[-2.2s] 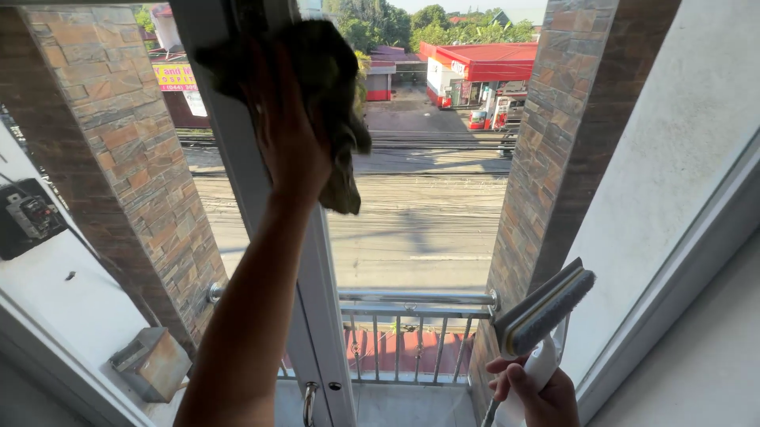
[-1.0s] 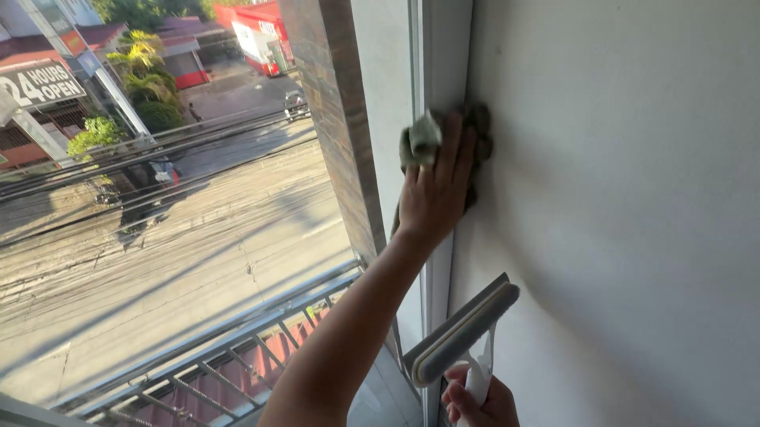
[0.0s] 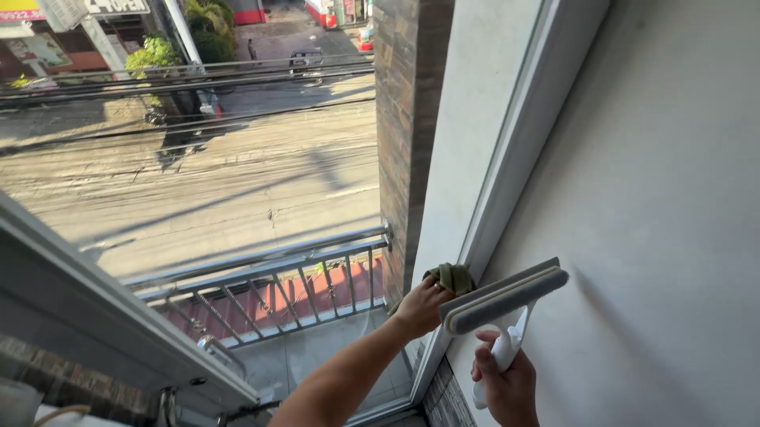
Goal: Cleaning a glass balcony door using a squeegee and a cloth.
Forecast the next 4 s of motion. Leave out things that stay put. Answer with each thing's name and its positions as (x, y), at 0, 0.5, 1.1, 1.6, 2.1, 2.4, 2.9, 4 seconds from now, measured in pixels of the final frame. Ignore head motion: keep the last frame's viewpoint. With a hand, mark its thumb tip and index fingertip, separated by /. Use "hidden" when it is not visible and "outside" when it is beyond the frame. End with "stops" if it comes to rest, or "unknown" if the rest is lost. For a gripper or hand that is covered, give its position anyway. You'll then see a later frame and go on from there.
olive green cloth: (449, 280) (161, 244) (180, 259) (185, 345) (200, 336) (219, 336) (280, 324) (272, 345)
white and grey squeegee: (506, 318) (415, 255) (324, 214) (231, 121) (243, 236) (279, 256) (317, 246) (246, 269)
left hand: (437, 318)/(461, 297) (189, 253)/(137, 225) (194, 267)/(166, 244) (169, 339)/(153, 317) (181, 286)/(164, 265) (216, 297)/(202, 272) (258, 302)/(255, 271) (220, 335)/(241, 299)
right hand: (479, 351)/(478, 342) (403, 316)/(407, 288) (306, 276)/(322, 235) (235, 206)/(256, 152) (218, 307)/(240, 273) (267, 304)/(279, 293) (307, 290)/(309, 279) (254, 311)/(254, 296)

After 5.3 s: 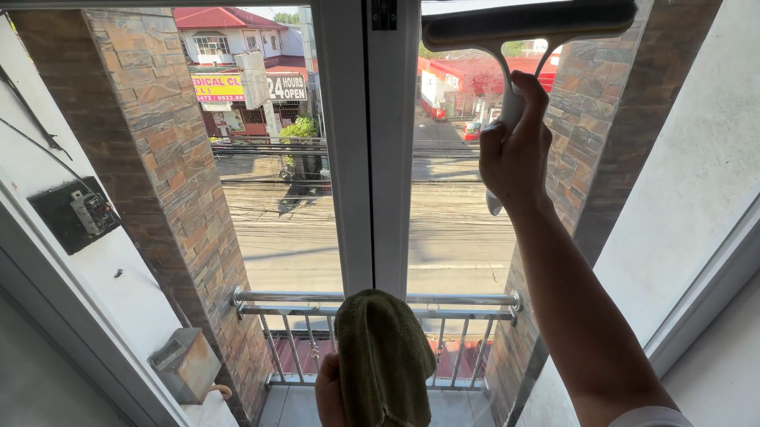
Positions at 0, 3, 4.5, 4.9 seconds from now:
olive green cloth: (382, 358) hidden (443, 341) (441, 346)
white and grey squeegee: (520, 65) (520, 133) (591, 216) (618, 87)
right hand: (503, 122)/(523, 77) (510, 183)/(539, 143) (604, 263)/(612, 230) (613, 128)/(641, 89)

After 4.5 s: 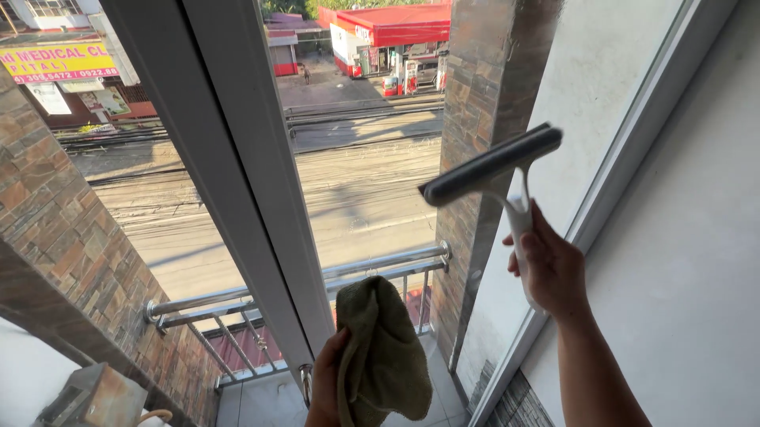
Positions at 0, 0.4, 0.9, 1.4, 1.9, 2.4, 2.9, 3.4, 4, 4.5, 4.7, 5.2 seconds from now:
olive green cloth: (380, 353) (380, 354) (377, 356) (369, 354) (411, 313) (414, 360) (413, 342) (402, 344) (406, 339) (426, 322) (432, 362) (416, 350)
white and grey squeegee: (505, 190) (514, 46) (500, 87) (485, 249) (434, 338) (524, 246) (615, 29) (586, 51) (533, 229) (470, 323) (519, 271) (668, 7)
left hand: (345, 330)/(381, 319) (329, 343)/(357, 330) (327, 336)/(358, 324) (325, 329)/(359, 317) (385, 295)/(415, 294) (388, 326)/(416, 314) (376, 323)/(403, 311) (363, 324)/(391, 315) (367, 308)/(401, 305) (408, 296)/(437, 296) (410, 322)/(437, 312) (379, 339)/(402, 322)
right hand: (523, 237)/(526, 201) (515, 94)/(537, 46) (499, 149)/(521, 107) (491, 297)/(503, 266) (477, 371)/(459, 333) (545, 296)/(547, 259) (610, 85)/(645, 32) (579, 114)/(609, 70) (538, 277)/(552, 245) (514, 357)/(504, 319) (556, 311)/(557, 272) (656, 71)/(692, 19)

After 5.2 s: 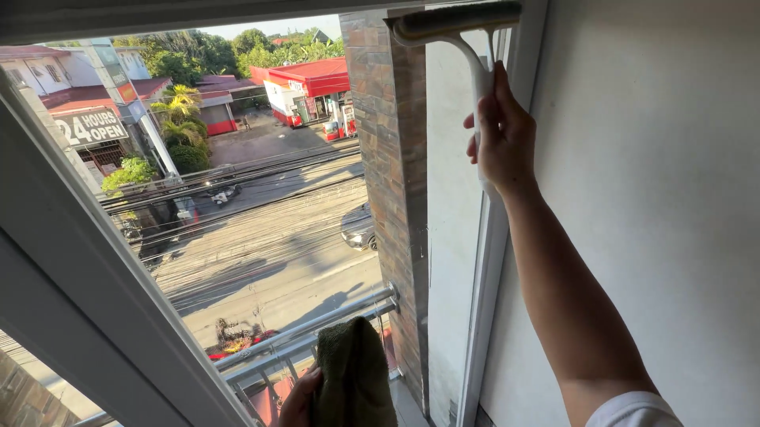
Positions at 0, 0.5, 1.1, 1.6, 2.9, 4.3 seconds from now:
olive green cloth: (354, 374) (337, 387) (326, 406) outside outside outside
white and grey squeegee: (475, 57) (454, 168) (448, 273) (329, 368) (342, 409) outside
left hand: (315, 371)/(338, 349) (296, 374)/(323, 355) (286, 382)/(317, 368) (262, 403)/(291, 375) outside outside
right hand: (480, 103)/(494, 64) (456, 206)/(470, 178) (454, 309)/(461, 280) (370, 380)/(353, 352) outside/(355, 423) outside

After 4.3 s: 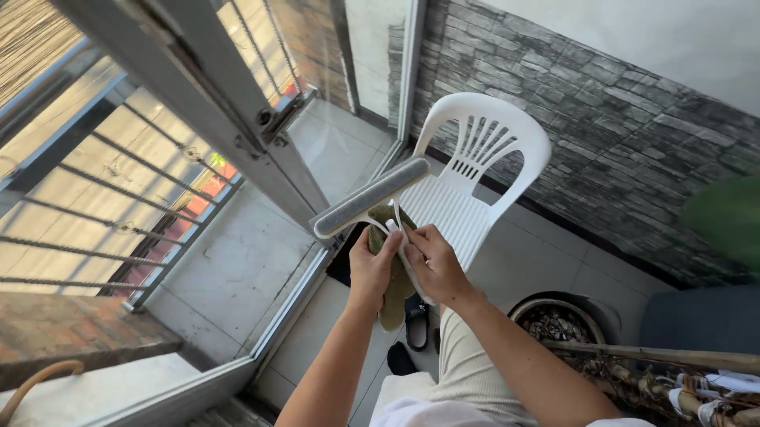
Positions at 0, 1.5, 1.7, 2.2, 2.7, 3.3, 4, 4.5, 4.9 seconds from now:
olive green cloth: (394, 270) (456, 194) (459, 195) (468, 198) (460, 262) outside outside outside (528, 344)
white and grey squeegee: (386, 216) (457, 155) (460, 154) (477, 156) (482, 234) outside outside outside (563, 378)
white plastic chair: (465, 190) (495, 166) (494, 170) (514, 183) (524, 284) outside outside outside (554, 396)
left hand: (397, 230)/(395, 227) (465, 162)/(462, 164) (467, 162)/(464, 164) (481, 166)/(478, 168) (470, 248)/(473, 247) outside outside outside (547, 377)/(548, 373)
right hand: (403, 244)/(400, 221) (525, 122)/(545, 99) (515, 135)/(533, 115) (509, 162)/(516, 157) (516, 273)/(521, 261) outside outside outside outside

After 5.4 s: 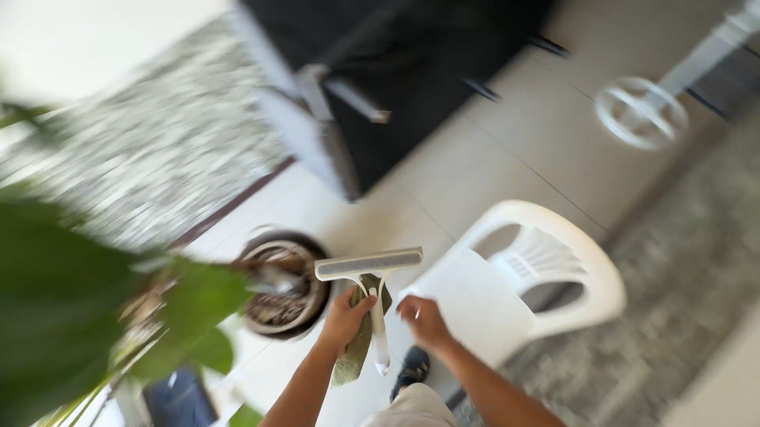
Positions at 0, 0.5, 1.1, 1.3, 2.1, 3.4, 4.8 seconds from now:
olive green cloth: (360, 329) (294, 409) outside outside hidden outside outside
white and grey squeegee: (373, 287) (290, 351) (105, 280) outside outside outside (63, 179)
left hand: (374, 295)/(375, 293) (289, 354)/(295, 348) outside outside unknown
right hand: (401, 307)/(402, 311) (319, 398)/(328, 378) (144, 298)/(156, 298) (36, 282)/(45, 286) outside outside (89, 173)/(92, 186)

